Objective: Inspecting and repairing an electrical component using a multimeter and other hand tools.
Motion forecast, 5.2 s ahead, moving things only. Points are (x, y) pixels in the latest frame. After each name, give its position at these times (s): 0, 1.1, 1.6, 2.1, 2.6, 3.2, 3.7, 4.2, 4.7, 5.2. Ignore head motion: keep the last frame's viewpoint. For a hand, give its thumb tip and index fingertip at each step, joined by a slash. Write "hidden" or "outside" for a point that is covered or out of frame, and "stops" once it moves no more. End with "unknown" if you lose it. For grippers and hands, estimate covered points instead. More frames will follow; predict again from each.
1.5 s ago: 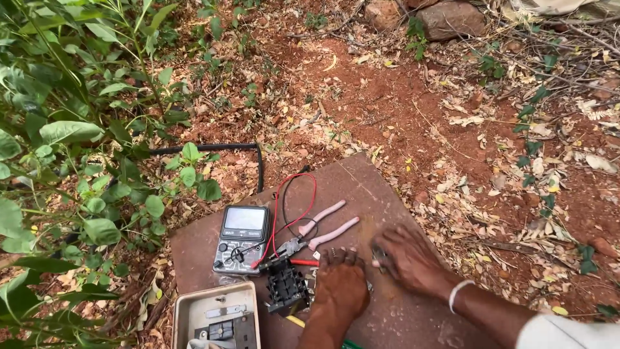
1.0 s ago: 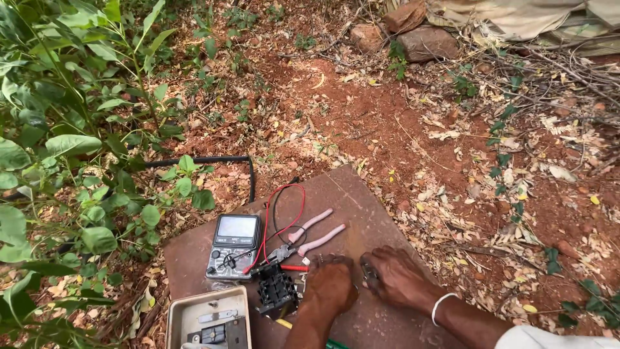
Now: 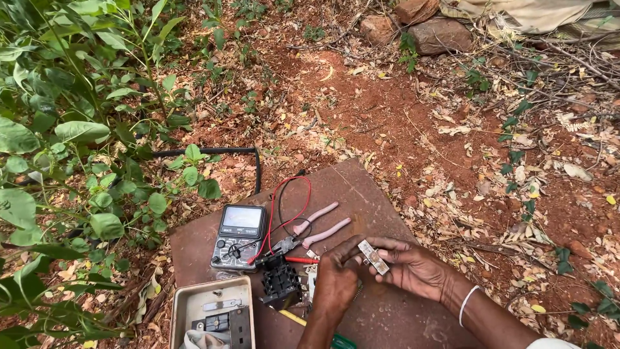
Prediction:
small rectangular metal core: (373, 257) (366, 266) (369, 266) (372, 262) (374, 261) (375, 239) (384, 273) (380, 273) (387, 270) (386, 269)
left hand: (361, 260)/(366, 236) (354, 287)/(350, 264) (351, 285)/(351, 267) (350, 284)/(349, 270) (351, 289)/(348, 274) (351, 291)/(347, 277) (374, 292)/(365, 259) (367, 290)/(367, 255) (364, 285)/(363, 256) (367, 283)/(362, 257)
right hand: (383, 254)/(365, 243) (367, 265)/(365, 256) (377, 265)/(370, 253) (375, 262)/(372, 258) (388, 262)/(376, 250) (379, 245)/(371, 231) (391, 286)/(379, 262) (400, 271)/(384, 258) (388, 277)/(380, 252) (381, 278)/(383, 254)

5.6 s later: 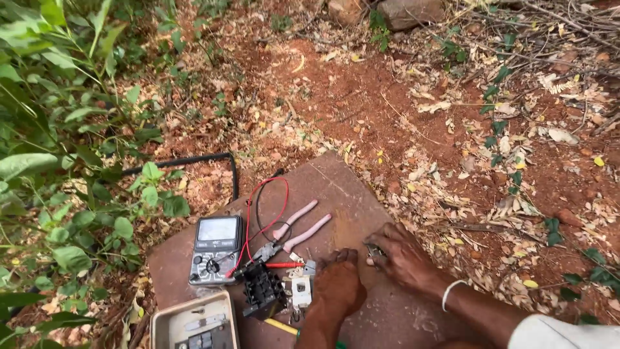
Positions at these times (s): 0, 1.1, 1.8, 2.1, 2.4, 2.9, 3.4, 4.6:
small rectangular metal core: (374, 254) (369, 258) (369, 227) (385, 266) (366, 231) (359, 227) (362, 223) (335, 250)
left hand: (361, 286)/(353, 255) (355, 283)/(351, 259) (349, 284)/(344, 259) (345, 279)/(344, 257) (342, 288)/(343, 271) (346, 283)/(344, 263) (352, 285)/(350, 259) (329, 252)/(334, 241)
right hand: (374, 258)/(367, 236) (364, 268)/(359, 244) (364, 235)/(365, 217) (377, 269)/(374, 246) (365, 239)/(363, 217) (357, 240)/(358, 213) (360, 224)/(358, 200) (350, 249)/(338, 238)

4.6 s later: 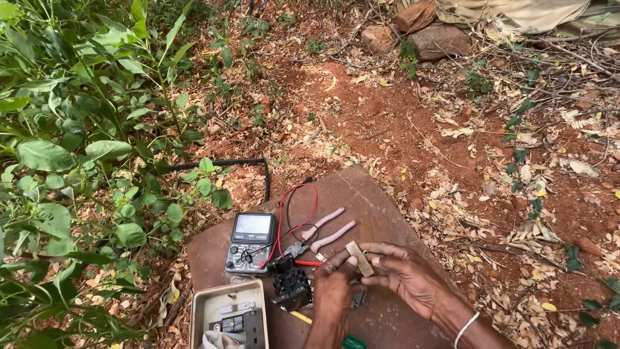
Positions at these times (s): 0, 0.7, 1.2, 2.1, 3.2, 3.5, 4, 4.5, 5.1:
small rectangular metal core: (359, 259) (359, 261) (361, 261) (357, 265) (358, 270) (360, 273) (358, 264) stops
left hand: (354, 260)/(358, 250) (354, 260)/(361, 252) (354, 258)/(356, 244) (348, 260)/(347, 254) (341, 255)/(348, 257) (345, 253)/(352, 256) (348, 260)/(351, 251) stops
right hand: (375, 258)/(363, 248) (372, 261)/(361, 251) (369, 260)/(362, 253) (366, 261)/(359, 256) (365, 257)/(358, 254) (360, 267)/(355, 256) (368, 254)/(361, 251) stops

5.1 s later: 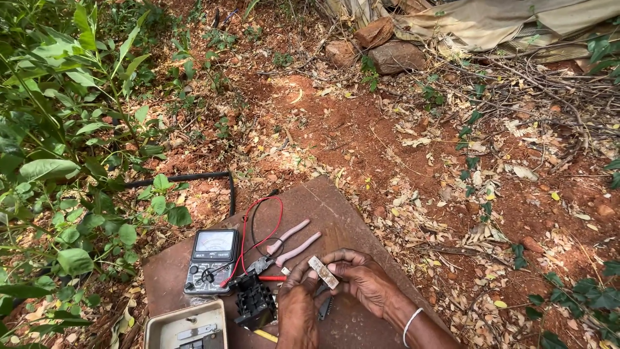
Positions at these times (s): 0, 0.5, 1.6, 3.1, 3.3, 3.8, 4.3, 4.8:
small rectangular metal core: (323, 272) (322, 276) (304, 285) hidden hidden (309, 272) (307, 279) (298, 284)
pink-handled pliers: (278, 253) (278, 253) (278, 253) (302, 274) (291, 289) (299, 294) stops
left hand: (313, 273)/(313, 260) (314, 276)/(312, 264) (293, 285)/(296, 270) (300, 253)/(308, 244) (283, 266)/(284, 249) (299, 278)/(295, 254) (281, 272)/(318, 260) (278, 272)/(303, 269)
right hand: (332, 266)/(325, 263) (328, 268)/(323, 266) (331, 273)/(326, 269) (328, 323)/(322, 279) (329, 283)/(332, 277) (313, 284)/(319, 278) (299, 281)/(305, 268) (294, 303)/(298, 269)

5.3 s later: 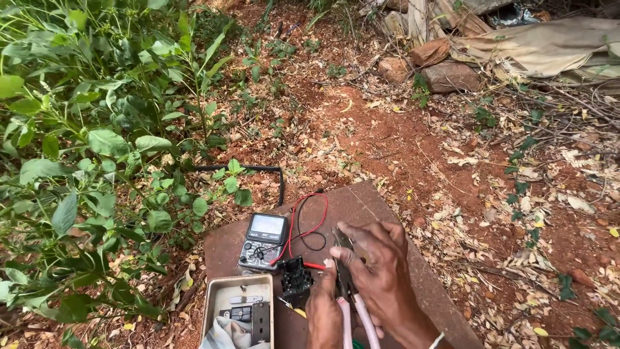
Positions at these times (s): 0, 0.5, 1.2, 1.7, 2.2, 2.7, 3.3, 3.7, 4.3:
small rectangular metal core: (345, 243) (343, 244) (345, 261) (339, 256) (319, 230) (307, 223) (301, 262) (308, 239) (310, 235)
pink-handled pliers: (348, 293) (350, 294) (350, 296) (341, 299) (329, 281) (322, 274) (316, 296) (324, 291) (327, 292)
left hand: (326, 269)/(351, 274) (333, 267)/(354, 277) (330, 272)/(342, 273) (321, 275)/(346, 284) (307, 257)/(339, 276) (300, 252)/(330, 268) (307, 280)/(308, 268) (311, 285)/(307, 268) (306, 274)/(323, 274)
right hand: (343, 256)/(334, 239) (339, 259)/(341, 231) (341, 280)/(332, 269) (331, 267)/(340, 240) (315, 239)/(319, 222) (304, 232)/(309, 213) (291, 275)/(299, 244) (304, 250)/(309, 230) (301, 244)/(311, 223)

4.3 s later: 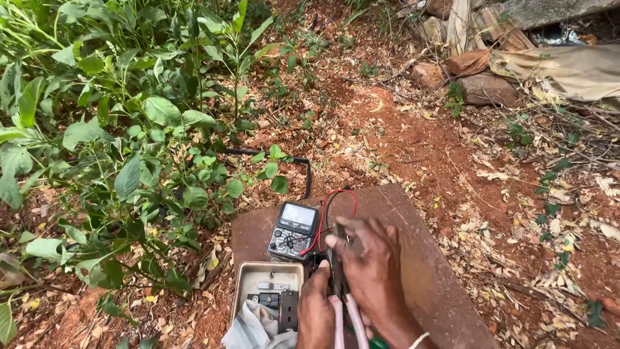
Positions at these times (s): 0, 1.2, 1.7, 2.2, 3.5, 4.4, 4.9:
small rectangular metal core: (340, 233) (332, 243) (332, 253) (336, 238) (331, 239) (329, 254) (330, 233)
left hand: (321, 271)/(337, 273) (327, 279)/(323, 262) (328, 283)/(324, 263) (319, 269)/(333, 270) (318, 266)/(327, 268) (324, 281)/(320, 261) (320, 277)/(318, 260)
right hand: (331, 241)/(341, 220) (326, 253)/(334, 228) (325, 263)/(335, 238) (326, 248)/(335, 228) (323, 249)/(332, 228) (321, 265)/(330, 239) (325, 244)/(333, 222)

